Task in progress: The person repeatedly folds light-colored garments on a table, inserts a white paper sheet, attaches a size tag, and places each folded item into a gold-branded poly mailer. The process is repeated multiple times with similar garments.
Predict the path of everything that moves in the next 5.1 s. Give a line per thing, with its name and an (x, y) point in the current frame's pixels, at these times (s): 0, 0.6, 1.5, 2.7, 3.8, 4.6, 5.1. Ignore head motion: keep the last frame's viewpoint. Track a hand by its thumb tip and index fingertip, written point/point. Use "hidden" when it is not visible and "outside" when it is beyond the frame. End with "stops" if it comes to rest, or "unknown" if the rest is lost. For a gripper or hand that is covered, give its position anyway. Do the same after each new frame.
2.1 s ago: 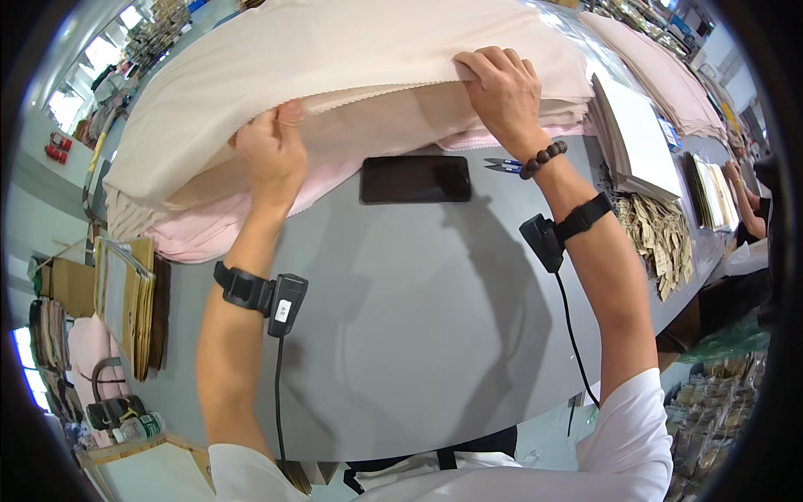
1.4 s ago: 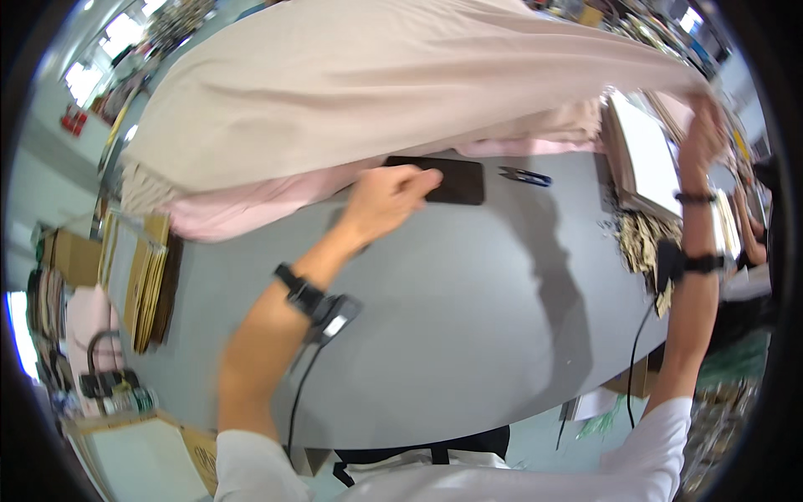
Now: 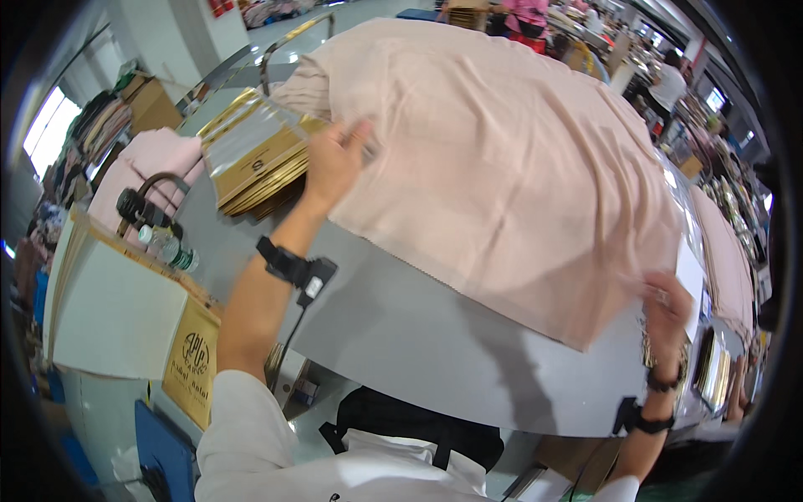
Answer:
pale pink scarf: (502, 188) (557, 219) (525, 302) (467, 327) (461, 350) (470, 363) (453, 357)
left hand: (367, 125)/(368, 119) (435, 216)/(445, 200) outside (365, 200)/(356, 211) (354, 216)/(340, 210) (286, 305)/(281, 291) (285, 318)/(283, 301)
right hand: (648, 294)/(648, 279) (676, 217)/(682, 191) unknown

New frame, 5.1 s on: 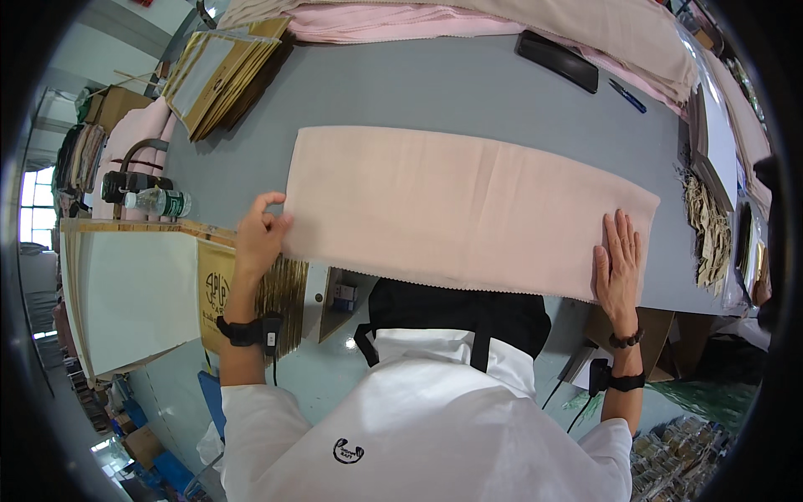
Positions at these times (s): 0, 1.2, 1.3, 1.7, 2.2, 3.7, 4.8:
pale pink scarf: (467, 207) (537, 201) (537, 201) (537, 201) (537, 201) (399, 190) (483, 193)
white paper sheet: hidden (719, 142) (719, 141) (654, 108) (421, 196) hidden hidden
left hand: (284, 220)/(279, 203) (287, 194)/(283, 174) (288, 193)/(284, 173) (326, 181)/(336, 173) (349, 182)/(347, 177) (313, 187)/(302, 158) (403, 184)/(403, 140)
right hand: (603, 249)/(609, 218) (706, 153)/(712, 156) (710, 155)/(711, 156) (658, 202)/(656, 189) (626, 259)/(635, 250) (475, 232)/(474, 208) (704, 242)/(704, 244)

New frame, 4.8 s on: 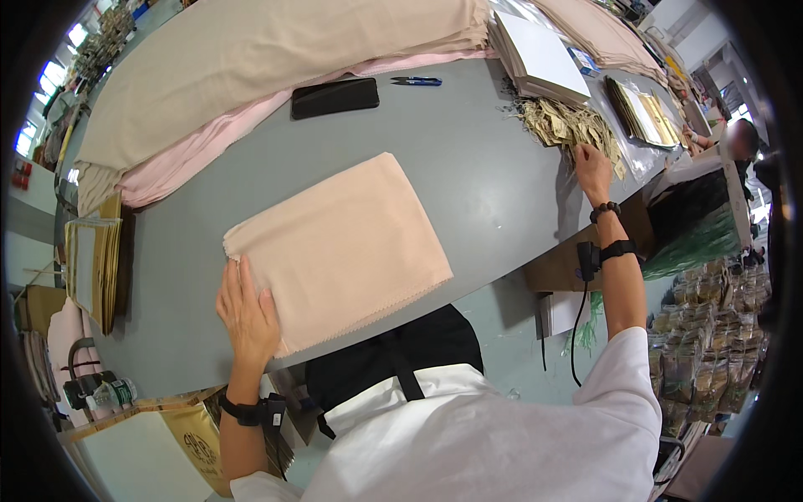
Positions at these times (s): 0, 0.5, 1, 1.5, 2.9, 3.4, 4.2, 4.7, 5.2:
cream hang tag with string: hidden (428, 133) (329, 260) (359, 240) stops
cream hang tag with string: hidden (439, 142) (403, 194) (371, 241) (527, 144) stops
small safety pin: hidden hidden hidden hidden hidden hidden (323, 302) (332, 338) (321, 322)
left hand: (262, 294)/(241, 259) (266, 292)/(244, 258) (268, 289)/(245, 257) (270, 288)/(246, 257) (264, 295)/(243, 261) (264, 295)/(244, 261) (330, 314)/(329, 311) (333, 344)/(334, 348) (320, 326)/(317, 327)
right hand: (577, 146)/(579, 147) (452, 133)/(442, 123) (344, 249)/(333, 238) (373, 241)/(369, 221) (507, 100)/(503, 96) (500, 117)/(504, 119) (327, 311)/(329, 305) (347, 339)/(340, 336) (330, 323)/(329, 320)

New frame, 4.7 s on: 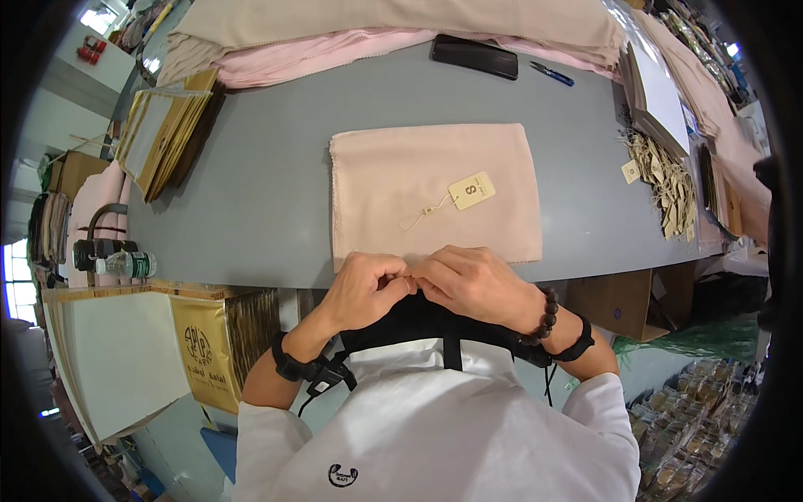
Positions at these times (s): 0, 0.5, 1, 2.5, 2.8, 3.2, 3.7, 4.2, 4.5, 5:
cream hang tag with string: (472, 191) (472, 191) (462, 196) (457, 201) (446, 208) (433, 214) stops
small safety pin: (410, 275) (406, 255) (400, 226) (384, 230) (379, 235) (364, 259) (355, 267) (349, 258) stops
left hand: (407, 281)/(404, 286) (403, 259)/(399, 259) (384, 234)/(382, 229) (374, 235)/(370, 232) (354, 238)/(352, 235) (343, 274)/(345, 267) (343, 265)/(344, 261) (344, 260)/(345, 261) stops
right hand: (426, 281)/(423, 275) (416, 259)/(414, 256) (414, 225)/(419, 222) (398, 232)/(404, 225) (390, 244)/(389, 235) (388, 259)/(383, 255) (376, 264)/(367, 260) (361, 265)/(360, 255) (367, 267)/(357, 255) (368, 265)/(358, 252)

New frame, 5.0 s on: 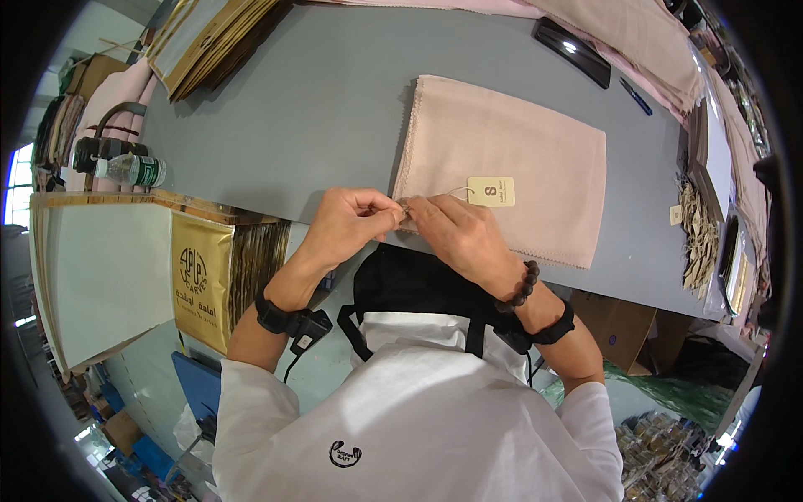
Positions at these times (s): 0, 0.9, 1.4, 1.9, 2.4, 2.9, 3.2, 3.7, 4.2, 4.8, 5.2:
pale pink scarf: (502, 169) (561, 165) (561, 165) (561, 165) (561, 165) (555, 171) (530, 192) (514, 213) (508, 199) (505, 208) (469, 224)
cream hang tag with string: (492, 192) (550, 184) (550, 184) (550, 184) (550, 184) (544, 186) (516, 216) (493, 243) (472, 211) (470, 221) (438, 241)
gold poly mailer with clear window: hidden (206, 31) (274, 56) (325, 77) (349, 78) (352, 72) (380, 66) (405, 67) (396, 67) (368, 120) (383, 108)
left hand: (397, 213)/(400, 215) (183, 79)/(182, 82) (323, 121)/(322, 124) (372, 153)/(371, 156) (373, 158)/(371, 157) (389, 147)/(400, 122) (427, 139)/(419, 130) (423, 158)/(429, 140) (394, 171)/(381, 163) (436, 109)/(429, 102) (484, 161)/(483, 138)
right hand: (421, 223)/(416, 207) (466, 192)/(466, 183) (422, 187)/(418, 160) (408, 170)/(408, 149) (398, 172)/(400, 155) (526, 103)/(540, 85) (475, 135)/(482, 118) (431, 191)/(435, 171) (405, 187)/(417, 159) (409, 188)/(395, 161) (417, 215)/(404, 186)

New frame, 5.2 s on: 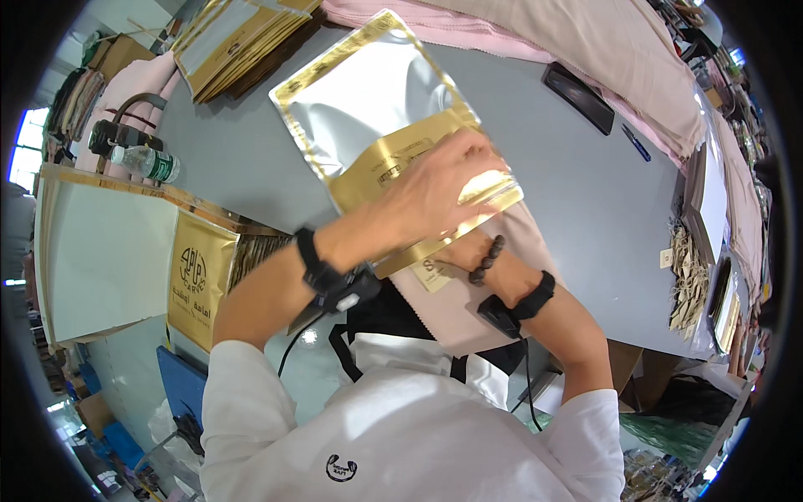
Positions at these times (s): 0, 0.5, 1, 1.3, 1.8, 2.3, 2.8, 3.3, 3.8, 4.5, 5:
pale pink scarf: (464, 257) (458, 238) (466, 241) (462, 235) (473, 237) (445, 227) (454, 197) (422, 163) (433, 181) (420, 179) (432, 166)
cream hang tag with string: (433, 271) hidden hidden hidden hidden hidden hidden (378, 129) (408, 131) (409, 120) (388, 127)
gold poly mailer with clear window: (395, 141) (413, 133) (411, 129) (393, 137) (401, 137) (404, 117) (415, 99) (428, 181) (419, 198) (407, 197) (437, 186)
left hand: (484, 200)/(485, 179) (407, 216)/(403, 196) (408, 207)/(401, 162) (411, 217)/(417, 174) (401, 218)/(416, 182) (408, 271)/(405, 246) (421, 230)/(416, 220) (421, 305)/(416, 288) (402, 289)/(401, 280) (404, 297)/(410, 288) (373, 282)/(385, 290)
right hand: (416, 245)/(407, 216) (392, 168)/(392, 131) (437, 193)/(438, 160) (440, 185)/(437, 154) (480, 307)/(477, 253) (488, 293)/(454, 273) (499, 276)/(467, 231) (445, 294)/(438, 274) (460, 323)/(454, 338) (432, 311)/(433, 328) (513, 256)/(506, 251)

